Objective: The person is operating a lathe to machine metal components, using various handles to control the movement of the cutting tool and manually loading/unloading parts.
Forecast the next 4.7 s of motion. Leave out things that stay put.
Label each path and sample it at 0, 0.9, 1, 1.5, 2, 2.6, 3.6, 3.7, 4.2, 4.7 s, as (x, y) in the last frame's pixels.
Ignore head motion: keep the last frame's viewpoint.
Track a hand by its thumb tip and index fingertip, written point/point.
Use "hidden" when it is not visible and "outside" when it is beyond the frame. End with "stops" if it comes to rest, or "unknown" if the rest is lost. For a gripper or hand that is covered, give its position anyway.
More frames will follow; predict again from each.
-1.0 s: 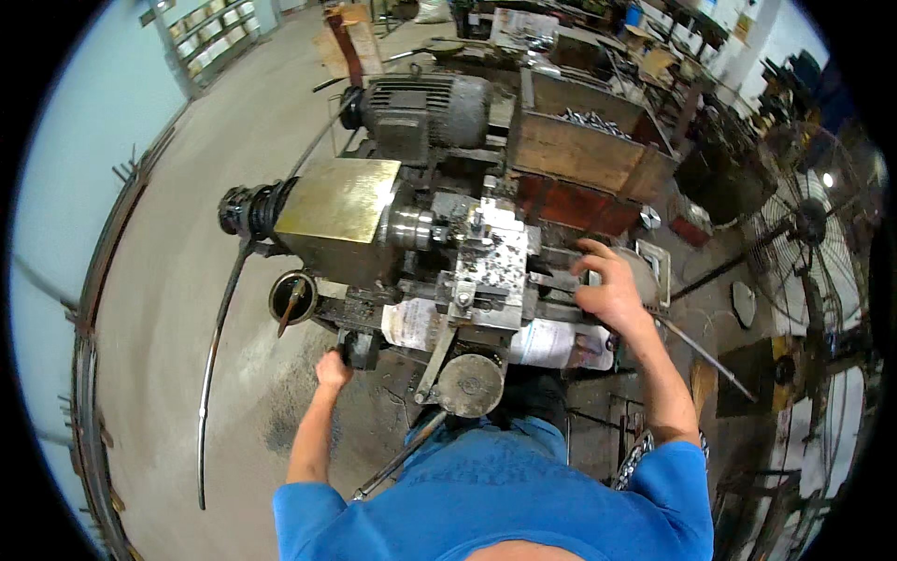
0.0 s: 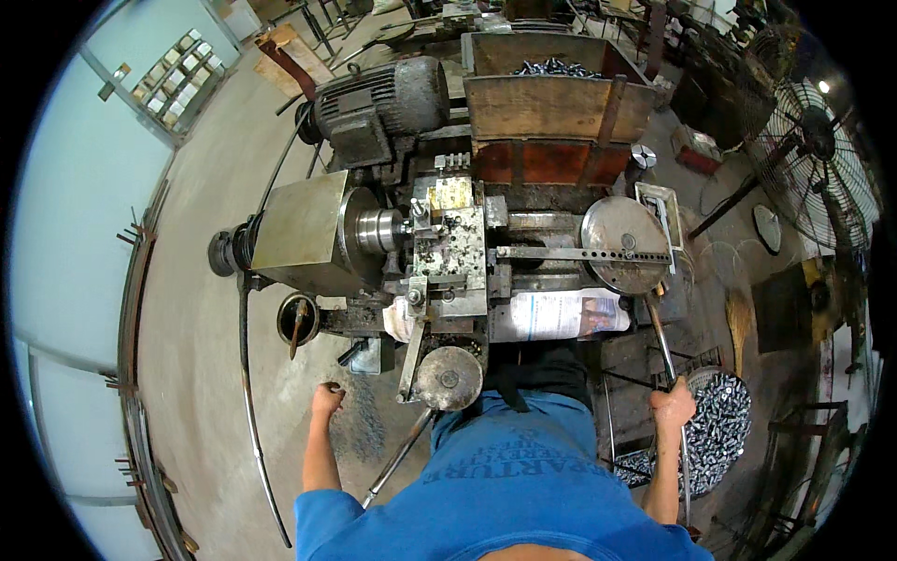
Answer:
straight steel feed lever: (674, 386) (730, 298) (730, 300) (730, 301) stops
long curved collet lever: (244, 365) (244, 365) (244, 365) (244, 365) (244, 365) (259, 355) (248, 344) (245, 346) (244, 346) (259, 369)
left hand: (342, 391)/(338, 386) (356, 355)/(342, 353) (358, 354)/(343, 355) (360, 356)/(350, 360) (332, 356)/(326, 352) (276, 393)/(266, 402) (265, 378)/(266, 371) (264, 380)/(266, 373) (265, 369)/(264, 364) (419, 310)/(433, 311)
right hand: (664, 395)/(678, 385) (718, 292)/(723, 282) (717, 294)/(723, 284) (717, 294)/(725, 284) (540, 256)/(528, 219) (406, 254)/(407, 242) (714, 280)/(720, 257) (727, 336)/(730, 321) (687, 399)/(692, 396) (562, 366)/(540, 337)

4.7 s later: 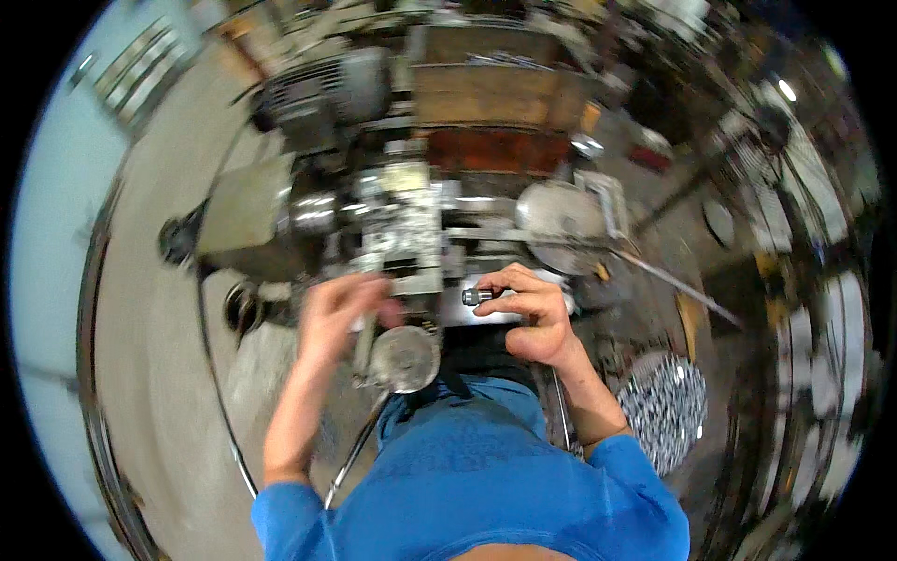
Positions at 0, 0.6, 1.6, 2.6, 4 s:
straight steel feed lever: (678, 286) (678, 286) (678, 286) (678, 286) (630, 370)
long curved collet lever: (212, 358) (212, 358) (213, 379) (188, 368) (188, 368)
small metal workpiece: (479, 296) (388, 278) (340, 209) stops
left hand: (366, 289)/(380, 292) (389, 271)/(391, 291) (233, 409)/(224, 408) (289, 361)/(289, 351) (290, 386)/(286, 383)
right hand: (515, 338)/(490, 310) (413, 332)/(393, 301) (341, 221)/(352, 215) (384, 432)/(326, 406) (623, 369)/(636, 357)

